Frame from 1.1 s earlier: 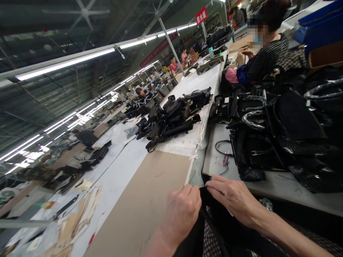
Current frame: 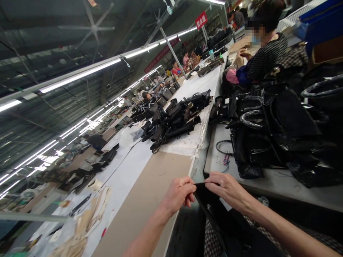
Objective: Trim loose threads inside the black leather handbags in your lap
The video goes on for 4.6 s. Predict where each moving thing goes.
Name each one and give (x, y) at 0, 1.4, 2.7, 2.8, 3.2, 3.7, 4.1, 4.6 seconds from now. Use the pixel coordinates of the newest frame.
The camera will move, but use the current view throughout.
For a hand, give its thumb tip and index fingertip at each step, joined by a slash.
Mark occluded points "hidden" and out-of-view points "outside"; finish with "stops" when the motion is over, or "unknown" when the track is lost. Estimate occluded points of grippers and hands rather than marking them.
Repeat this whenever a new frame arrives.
black leather handbag: (228, 223) (220, 195) (223, 189) (222, 188) (223, 185) (219, 196) (218, 207) (220, 210)
left hand: (194, 189)/(195, 195) (207, 172)/(206, 177) (206, 169)/(208, 169) (206, 168)/(206, 167) (206, 162)/(207, 163) (206, 169)/(208, 171) (205, 177)/(208, 180) (208, 179)/(213, 179)
right hand: (208, 183)/(213, 195) (211, 171)/(206, 173) (216, 167)/(217, 177) (217, 166)/(223, 176) (215, 163)/(224, 170) (216, 172)/(214, 179) (218, 182)/(212, 183) (219, 183)/(213, 184)

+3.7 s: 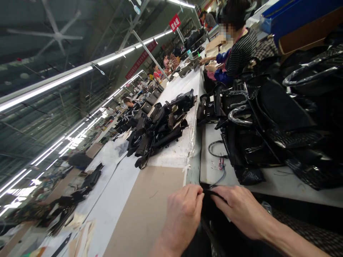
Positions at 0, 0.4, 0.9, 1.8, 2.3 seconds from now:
black leather handbag: (222, 234) outside outside (236, 255) (205, 221)
left hand: (200, 194)/(204, 196) (200, 209)/(205, 213) (205, 215)/(211, 213) (205, 214)/(198, 202) (170, 200)/(176, 207)
right hand: (214, 194)/(213, 203) (218, 210)/(212, 210) (220, 212)/(212, 212) (216, 202)/(215, 210) (182, 192)/(181, 198)

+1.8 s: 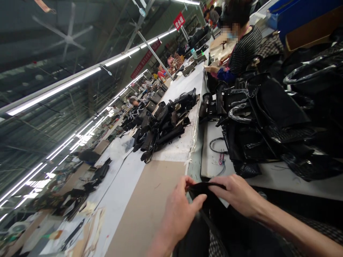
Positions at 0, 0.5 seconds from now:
black leather handbag: (225, 227) (201, 203)
left hand: (201, 196)/(196, 187) (172, 186)/(177, 192)
right hand: (211, 187)/(210, 195) (182, 180)/(181, 185)

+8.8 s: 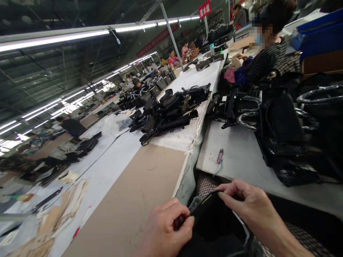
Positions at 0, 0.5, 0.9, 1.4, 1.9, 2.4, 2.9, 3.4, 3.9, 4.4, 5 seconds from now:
black leather handbag: (220, 230) (218, 243) (232, 235) (224, 233) (218, 227) (255, 242) (222, 244) (230, 253) (233, 255) (240, 251) (227, 246)
left hand: (187, 217)/(188, 227) (210, 210)/(211, 223) (202, 195)/(205, 208) (200, 198)/(199, 204) (199, 193)/(200, 200) (205, 193)/(202, 179) (187, 214)/(183, 197) (202, 222)/(207, 235) (208, 216)/(208, 220) (209, 212)/(208, 221) (213, 204)/(215, 209)
right hand: (220, 194)/(229, 203) (221, 210)/(228, 221) (213, 193)/(219, 182) (207, 188)/(208, 180) (225, 253)/(222, 197) (267, 223)/(221, 186) (232, 242)/(201, 214) (231, 239)/(202, 207) (232, 244)/(207, 211) (230, 229)/(212, 210) (233, 230)/(218, 206)

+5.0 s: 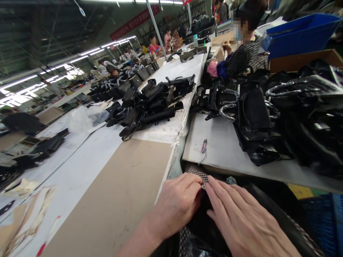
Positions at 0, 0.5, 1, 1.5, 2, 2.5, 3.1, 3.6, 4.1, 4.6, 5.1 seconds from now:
black leather handbag: (214, 228) (214, 228) (207, 232) (200, 226) (204, 220) (202, 219) (202, 230) (201, 220) (204, 225) (210, 220) (197, 220)
left hand: (200, 192)/(202, 196) (199, 190)/(200, 197) (196, 198)/(197, 205) (181, 199)/(186, 195) (184, 192)/(188, 197) (183, 188)/(186, 193) (192, 209)/(180, 186) (181, 193)/(182, 189) (182, 196)/(185, 194) unknown
right hand: (220, 213)/(205, 192) (212, 199)/(205, 194) (206, 205)/(204, 207) (203, 196)/(199, 200) (206, 194)/(194, 184) (201, 193)/(192, 194) (193, 196)/(193, 205) (192, 189)/(185, 191) (193, 196)/(184, 193) (186, 185)/(180, 190) (199, 183)/(191, 182)

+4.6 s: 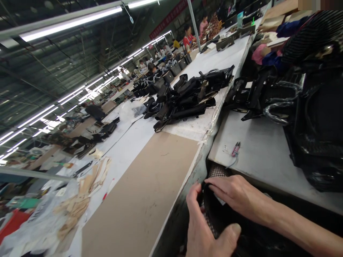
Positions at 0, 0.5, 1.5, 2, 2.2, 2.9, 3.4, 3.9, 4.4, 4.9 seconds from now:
black leather handbag: (236, 227) (220, 221) (223, 218) (226, 220) (226, 220) (223, 221) (219, 223) (219, 222) (218, 222) (224, 222)
right hand: (212, 184)/(205, 187) (227, 187)/(217, 183) (223, 187)/(213, 181) (225, 187)/(213, 179) (225, 188)/(213, 181) (215, 185)/(211, 182) (213, 186)/(210, 181) (215, 186)/(209, 181) (211, 186)/(207, 186) (221, 186)/(209, 180)

